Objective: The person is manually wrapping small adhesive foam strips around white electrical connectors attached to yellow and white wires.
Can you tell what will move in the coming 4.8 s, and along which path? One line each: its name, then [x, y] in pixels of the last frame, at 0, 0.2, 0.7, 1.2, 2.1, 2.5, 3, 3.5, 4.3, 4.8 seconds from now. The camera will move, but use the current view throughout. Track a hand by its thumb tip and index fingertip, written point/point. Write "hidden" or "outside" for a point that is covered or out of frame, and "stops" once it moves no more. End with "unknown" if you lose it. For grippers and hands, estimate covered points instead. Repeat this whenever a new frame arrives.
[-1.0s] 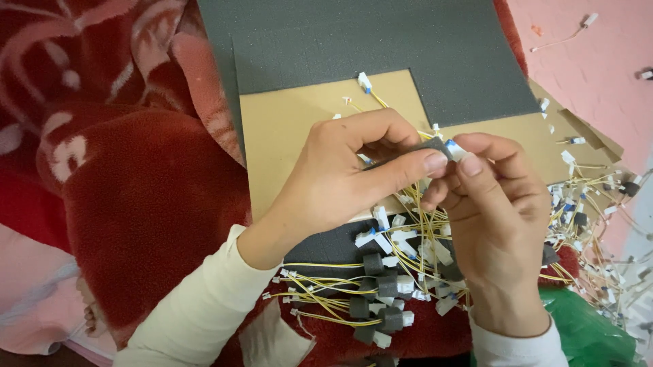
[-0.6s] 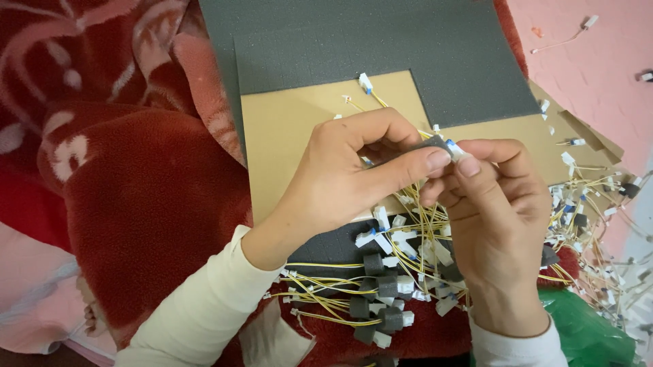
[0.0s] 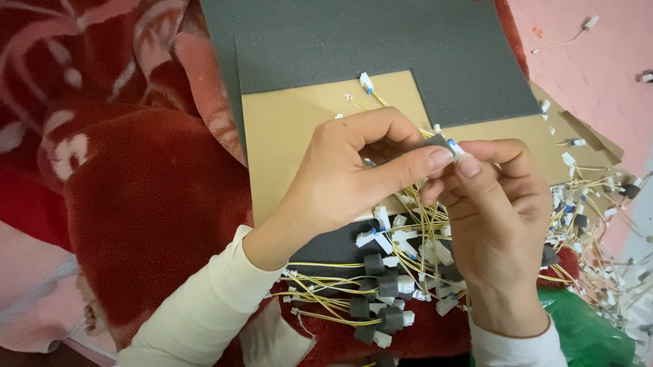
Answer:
dark gray foam strip: [430, 144] [435, 142] [431, 153] [432, 151] [426, 163] [417, 187] [410, 181] [462, 137] [452, 196] [436, 200]
white connector with yellow wires: [456, 151] [455, 159] [452, 168] [445, 171] [448, 193] [450, 182] [409, 204] [438, 206] [450, 209] [453, 217]
left hand: [442, 159]/[417, 170] [443, 156]/[426, 171] [436, 166]/[425, 178] [440, 165]/[423, 182] [445, 174]/[427, 187] [420, 165]/[413, 181] [431, 154]/[351, 165] [453, 179]/[390, 180] [435, 215]/[447, 193] [433, 224]/[451, 199]
right hand: [465, 164]/[464, 154] [463, 171]/[460, 160] [459, 179]/[458, 168] [442, 181]/[449, 173] [433, 200]/[448, 197] [450, 197]/[455, 188] [435, 220]/[422, 212] [445, 209]/[454, 207] [446, 224]/[456, 196] [451, 226]/[464, 207]

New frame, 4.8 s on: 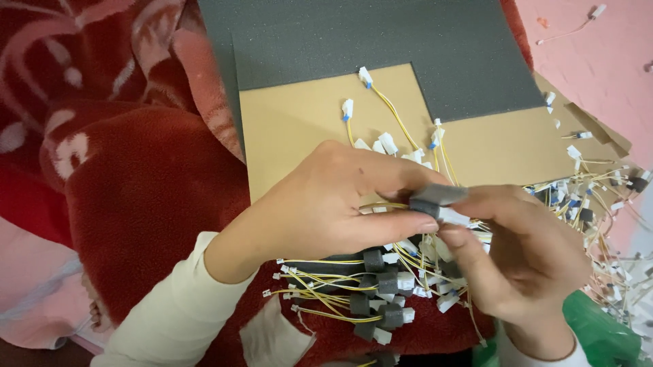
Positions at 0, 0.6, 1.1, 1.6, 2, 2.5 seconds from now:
dark gray foam strip: [433, 199] [424, 212] [422, 218] [425, 223] [432, 218] [423, 227]
white connector with yellow wires: [450, 216] [437, 222] [445, 223] [450, 223] [447, 219] [430, 227]
left hand: [429, 224]/[448, 198] [425, 236]/[440, 219] [427, 238]/[439, 220] [434, 253]/[451, 206] [435, 242]/[460, 190] [427, 239]/[415, 230]
right hand: [449, 225]/[463, 205] [446, 233]/[451, 228] [441, 242]/[461, 216] [451, 231]/[456, 213] [452, 225]/[453, 202] [441, 241]/[442, 208]

